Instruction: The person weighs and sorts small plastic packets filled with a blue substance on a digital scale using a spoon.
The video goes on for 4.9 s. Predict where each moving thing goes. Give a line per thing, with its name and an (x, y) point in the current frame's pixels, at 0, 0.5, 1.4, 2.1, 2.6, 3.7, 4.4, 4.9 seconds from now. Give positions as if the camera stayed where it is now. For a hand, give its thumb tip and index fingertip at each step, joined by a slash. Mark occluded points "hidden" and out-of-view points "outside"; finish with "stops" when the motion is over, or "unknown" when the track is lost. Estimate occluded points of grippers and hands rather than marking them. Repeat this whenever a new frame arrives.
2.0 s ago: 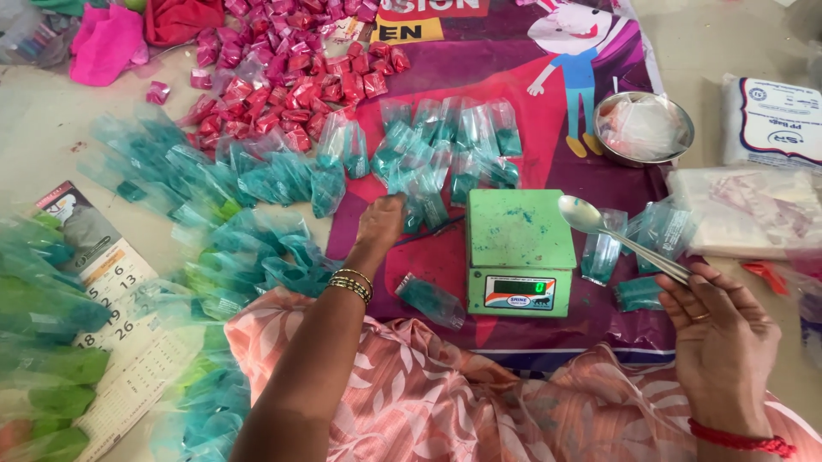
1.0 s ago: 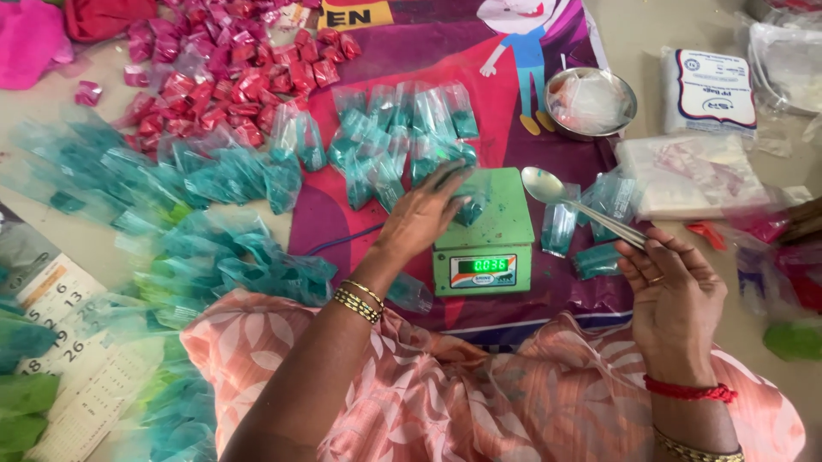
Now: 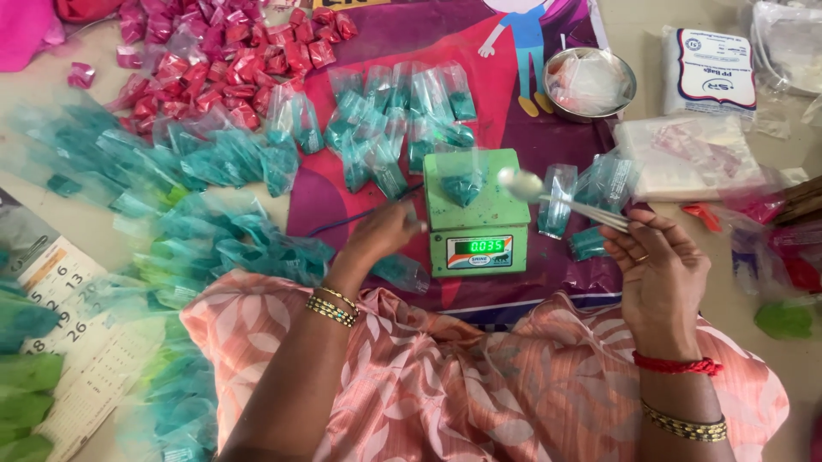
metal spoon: (560, 201) hidden hidden (452, 274) (468, 272) (520, 149) (510, 146) (503, 146)
clear packet of teal powder: (464, 180) (464, 180) (464, 180) (464, 180) (464, 180) (464, 180) (445, 186) (447, 178)
clear packet of teal powder: (401, 272) (402, 264) (411, 260) (411, 260) (413, 257) (409, 266) (368, 263) (368, 263)
left hand: (423, 226)/(409, 219) (375, 234)/(372, 233) (379, 238)/(379, 231) (383, 234)/(384, 230) (379, 234)/(380, 230) (383, 238)/(384, 233) (446, 178)/(444, 146) (438, 176)/(441, 164)
right hand: (640, 224)/(633, 217) (480, 273)/(468, 264) (461, 290)/(453, 271) (481, 283)/(475, 276) (522, 292)/(514, 284) (584, 163)/(575, 155) (580, 174)/(573, 165) (577, 168)/(569, 158)

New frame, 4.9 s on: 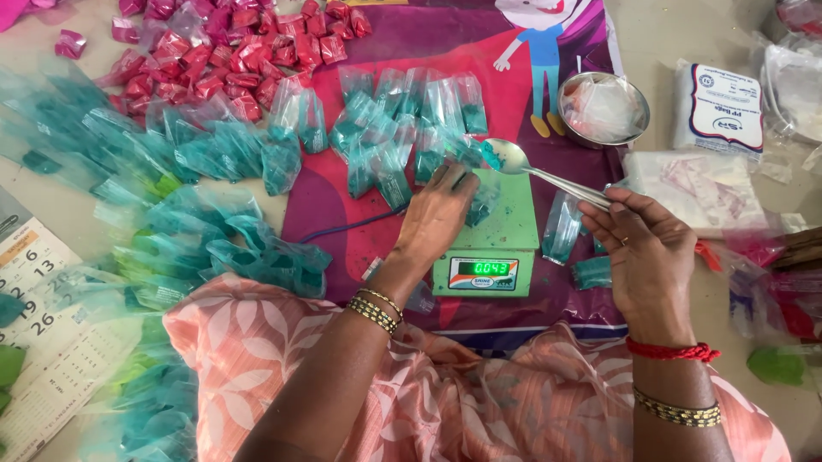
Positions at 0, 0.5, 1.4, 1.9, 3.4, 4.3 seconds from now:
metal spoon: (542, 175) (532, 182) (526, 248) (450, 271) hidden (459, 245)
clear packet of teal powder: (479, 200) (479, 204) (485, 179) stops
clear packet of teal powder: (416, 295) (416, 295) (416, 295) (423, 273) hidden (489, 295)
left hand: (465, 195)/(471, 183) (466, 198)/(476, 188) (389, 208)/(375, 205) (396, 229)/(382, 229) (375, 184)/(384, 173) (384, 190)/(397, 184)
right hand: (619, 207)/(610, 196) (597, 202)/(586, 192) (598, 249)/(587, 235) (479, 281)/(469, 267) (515, 290)/(502, 265) (491, 273)/(481, 251)

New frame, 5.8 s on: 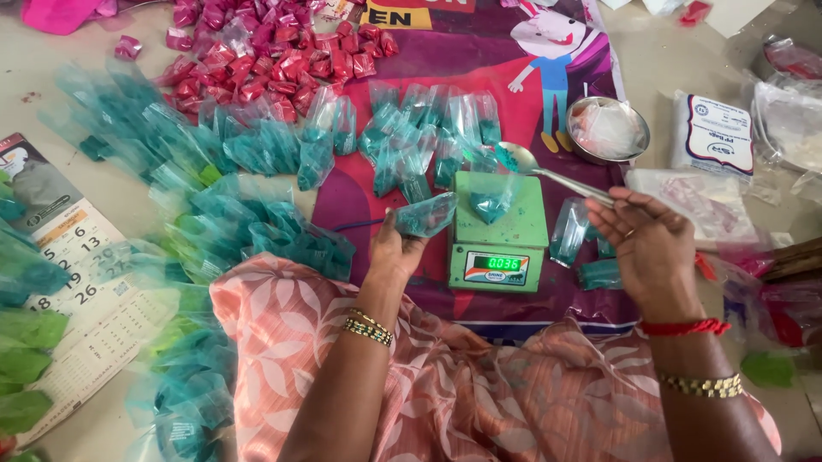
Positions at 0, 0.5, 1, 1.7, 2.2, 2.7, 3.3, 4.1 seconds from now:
metal spoon: (552, 176) (545, 167) (543, 161) (534, 167) (589, 173) (539, 221) (477, 239) (477, 243)
clear packet of teal powder: (425, 216) (429, 221) (431, 222) (429, 221) (428, 217) (428, 216) (442, 226) (444, 233)
left hand: (387, 208)/(404, 208) (392, 209)/(411, 209) (392, 207)/(412, 210) (390, 207)/(410, 209) (392, 204)/(412, 206) (393, 204)/(412, 207) (405, 202)/(427, 205) (408, 202)/(426, 203)
right hand: (623, 203)/(616, 197) (613, 175)/(603, 171) (607, 167)/(598, 161) (602, 178)/(586, 172) (656, 217)/(653, 205) (615, 242)/(613, 227) (511, 271)/(499, 246) (519, 260)/(511, 247)

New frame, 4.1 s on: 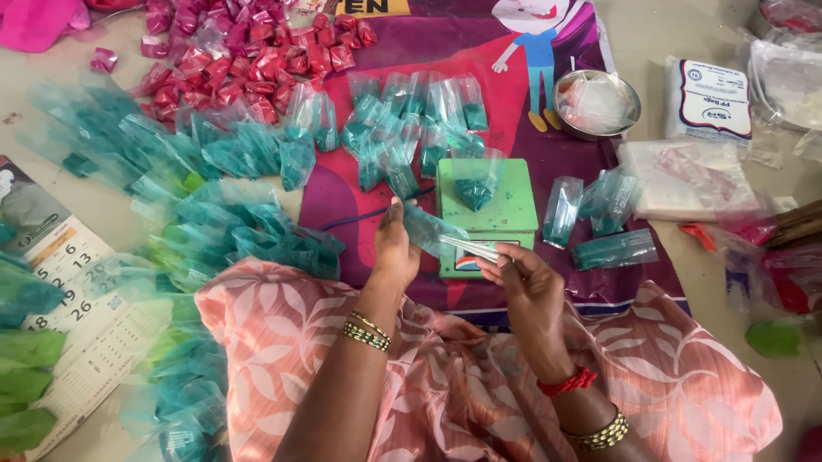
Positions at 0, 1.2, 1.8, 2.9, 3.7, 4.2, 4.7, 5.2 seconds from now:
metal spoon: (460, 244) (472, 241) (470, 248) (485, 237) (543, 146) (532, 134) (534, 137) (527, 157)
clear packet of teal powder: (432, 231) (439, 214) (442, 237) (427, 222) (423, 217) stops
left hand: (392, 202)/(412, 201) (397, 205)/(400, 181) (406, 214)/(409, 195) (388, 204)/(397, 203) (381, 207)/(396, 205) (382, 203)/(403, 201) stops
right hand: (504, 258)/(496, 246) (499, 264)/(498, 247) (505, 265)/(500, 251) (549, 253)/(540, 246) (609, 147)/(602, 144) (598, 131)/(590, 128) (595, 131)/(587, 128) (583, 157)/(575, 153)

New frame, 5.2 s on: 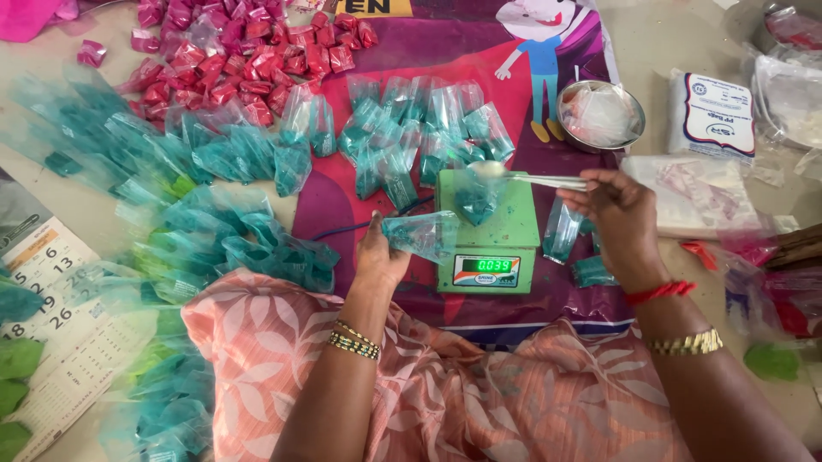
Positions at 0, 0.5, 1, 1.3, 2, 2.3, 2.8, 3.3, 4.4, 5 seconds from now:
metal spoon: (529, 177) (564, 160) (587, 194) (622, 178) (657, 175) (649, 181) (646, 189) (620, 202) (558, 259) (530, 284)
clear packet of teal powder: (477, 198) (477, 198) (477, 198) (477, 198) (477, 198) (481, 197) (471, 196) (401, 236) (406, 236) (397, 244)
clear packet of teal powder: (419, 235) (421, 233) (422, 233) (450, 278) (586, 263) stops
left hand: (373, 214)/(394, 213) (375, 214)/(395, 213) (377, 214)/(395, 215) (417, 246)/(429, 253) (537, 269)/(537, 264) (466, 194)/(462, 163) (449, 179)/(448, 166) (392, 223)/(396, 217) (400, 213)/(394, 211) (397, 224)/(405, 212)
right hand: (591, 181)/(582, 177) (633, 186)/(625, 178) (664, 227)/(657, 218) (690, 223)/(685, 211) (706, 224)/(704, 213) (703, 225)/(701, 215) (701, 229)/(695, 220) (674, 237)/(670, 232) (574, 258)/(572, 252) (412, 250)/(402, 224)

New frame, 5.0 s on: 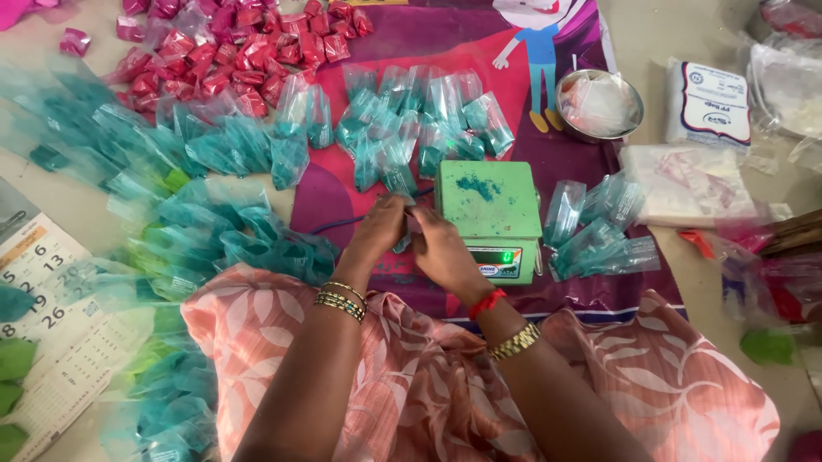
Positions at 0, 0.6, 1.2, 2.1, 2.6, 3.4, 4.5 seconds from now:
clear packet of teal powder: (402, 231) (420, 215) (435, 212) (425, 194) (401, 203) (426, 210) (429, 218)
left hand: (399, 212)/(406, 201) (419, 207)/(423, 195) (433, 199)/(437, 200) (426, 193)/(430, 188) (409, 190)/(420, 187) (428, 190)/(433, 191) (441, 204)/(443, 190)
right hand: (420, 235)/(410, 211) (473, 211)/(501, 188) (477, 219)/(511, 190) (443, 229)/(434, 212) (417, 225)/(413, 210) (498, 207)/(497, 187) (475, 203)/(494, 178)

